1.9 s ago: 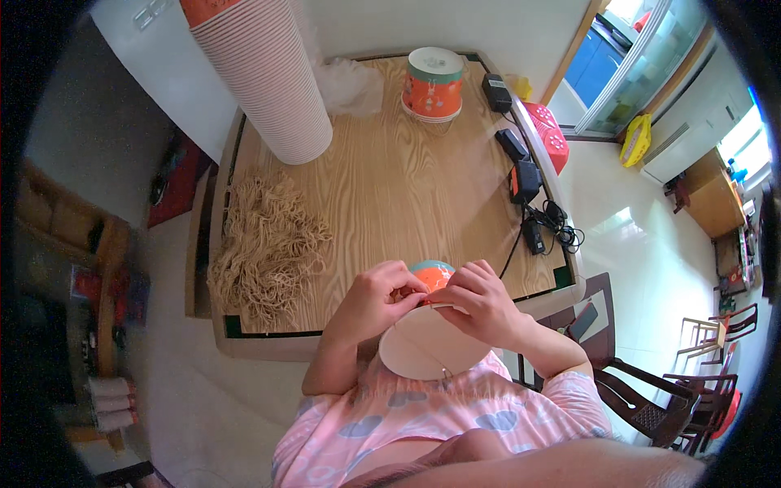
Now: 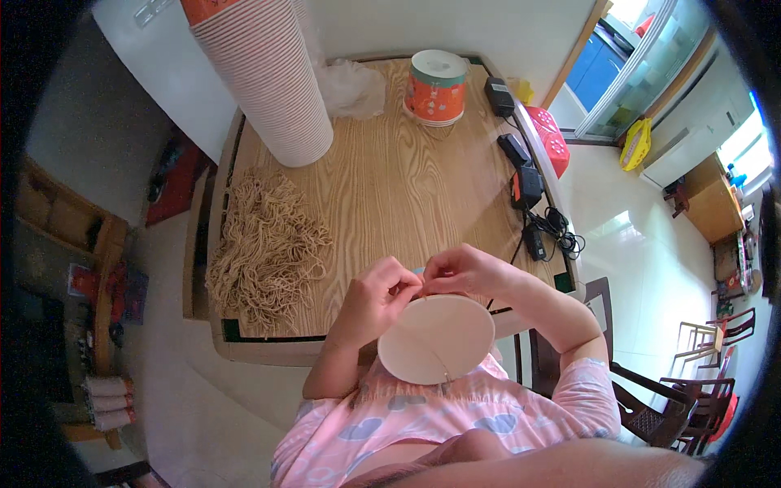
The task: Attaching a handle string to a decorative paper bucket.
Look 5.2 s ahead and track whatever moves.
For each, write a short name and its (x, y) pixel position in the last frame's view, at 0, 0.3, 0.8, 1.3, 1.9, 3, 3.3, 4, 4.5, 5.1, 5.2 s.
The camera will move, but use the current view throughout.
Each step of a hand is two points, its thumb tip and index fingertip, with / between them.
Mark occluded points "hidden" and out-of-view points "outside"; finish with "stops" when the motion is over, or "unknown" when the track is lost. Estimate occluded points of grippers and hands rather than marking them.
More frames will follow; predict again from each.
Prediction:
orange paper bucket: (436, 327) (438, 329) (430, 328) (427, 321) (425, 319) (428, 322) (427, 322) (418, 285) (424, 287) stops
tan handle string: (421, 346) (420, 342) (415, 354) (414, 356) (416, 357) (414, 349) (413, 342) (422, 312) (434, 312) (429, 314) (426, 317)
left hand: (418, 286)/(412, 283) (414, 289)/(410, 286) (416, 309)/(417, 299) (416, 315)/(417, 305) (417, 317)/(417, 312) (418, 304)/(415, 298) (416, 296)/(411, 290) (413, 300)/(409, 293) (422, 302)/(419, 294) (424, 297)/(420, 293) (423, 294)/(418, 291)
right hand: (427, 286)/(426, 290) (429, 301)/(431, 297) (441, 326)/(442, 304) (448, 325)/(441, 316) (446, 328)/(434, 314) (434, 297)/(431, 296) (424, 292)/(417, 294) (444, 309)/(440, 301) (455, 321)/(441, 309) (454, 308)/(438, 300) (453, 307)/(439, 300)

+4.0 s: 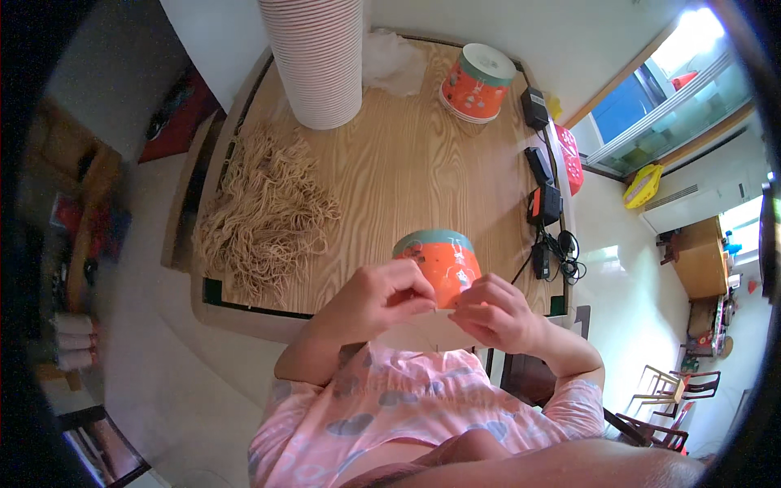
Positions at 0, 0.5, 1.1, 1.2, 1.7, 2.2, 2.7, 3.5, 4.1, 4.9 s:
orange paper bucket: (437, 288) (439, 290) (442, 288) (443, 289) (447, 291) (422, 279) (436, 249) (455, 200) (452, 181) (455, 181)
tan handle string: (436, 317) (444, 317) (440, 318) (437, 321) (456, 285) (477, 242) (447, 206) (459, 217) (458, 194) (458, 189)
left hand: (428, 303)/(425, 294) (435, 304)/(433, 296) (437, 300)/(436, 295) (437, 297)/(434, 293) (463, 265)/(465, 247) (479, 227)/(488, 196) (452, 224)/(445, 179) (411, 235)/(410, 208) (413, 218)/(405, 174) (408, 207)/(410, 174)
right hand: (457, 317)/(459, 310) (462, 329)/(453, 316) (463, 316)/(453, 307) (463, 315)/(454, 306) (469, 252)/(471, 219) (454, 228)/(465, 187) (477, 229)/(466, 229) (495, 220)/(489, 201) (481, 188)/(478, 186) (511, 179)/(503, 139)

